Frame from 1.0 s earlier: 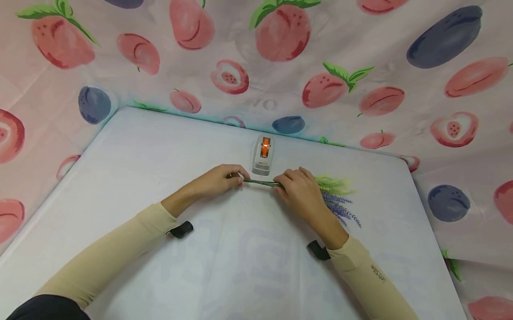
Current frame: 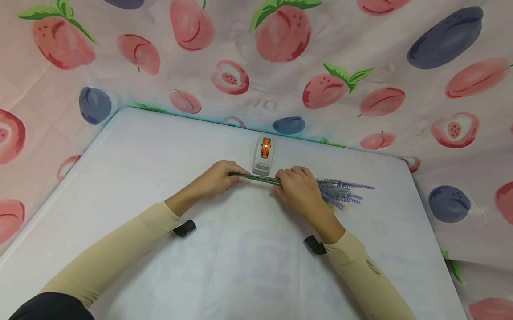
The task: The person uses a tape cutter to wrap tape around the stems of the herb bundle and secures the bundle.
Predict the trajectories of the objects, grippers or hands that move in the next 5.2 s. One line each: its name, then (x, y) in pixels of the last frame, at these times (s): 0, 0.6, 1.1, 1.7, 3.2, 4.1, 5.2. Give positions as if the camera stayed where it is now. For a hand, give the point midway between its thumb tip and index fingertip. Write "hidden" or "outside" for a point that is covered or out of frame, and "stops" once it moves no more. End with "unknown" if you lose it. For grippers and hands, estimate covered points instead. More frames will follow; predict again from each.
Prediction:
bundle of purple and green herb sprigs: (297, 185) (294, 184) (295, 180) (294, 179) (296, 176) stops
left hand: (249, 178) (246, 176) (248, 173) (247, 172) (247, 165) (250, 166) (255, 165)
right hand: (276, 184) (276, 181) (277, 177) (276, 177) (277, 172) (272, 167) (270, 167)

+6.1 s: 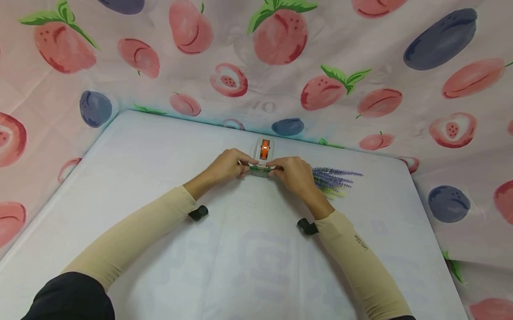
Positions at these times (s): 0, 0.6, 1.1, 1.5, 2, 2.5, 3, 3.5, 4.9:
bundle of purple and green herb sprigs: (297, 175) (296, 175) (297, 175) (295, 175) (296, 178) (296, 180) (295, 179) (294, 179) (286, 181)
left hand: (254, 166) (255, 166) (253, 167) (252, 168) (257, 177) (261, 180) (261, 179) (259, 179) (246, 179)
right hand: (269, 169) (269, 170) (268, 170) (268, 171) (272, 177) (271, 178) (271, 178) (269, 179) (282, 183)

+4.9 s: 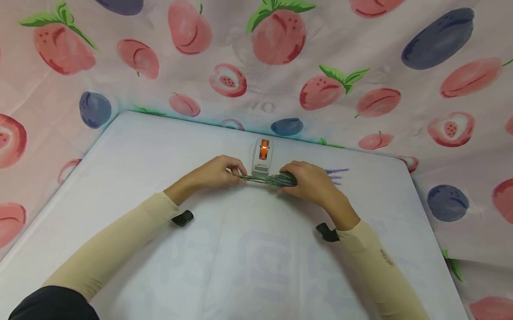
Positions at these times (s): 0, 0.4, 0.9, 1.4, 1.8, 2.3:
bundle of purple and green herb sprigs: (285, 180) (282, 183) (278, 187) (276, 189) stops
left hand: (246, 179) (239, 182) (233, 185) (227, 186) stops

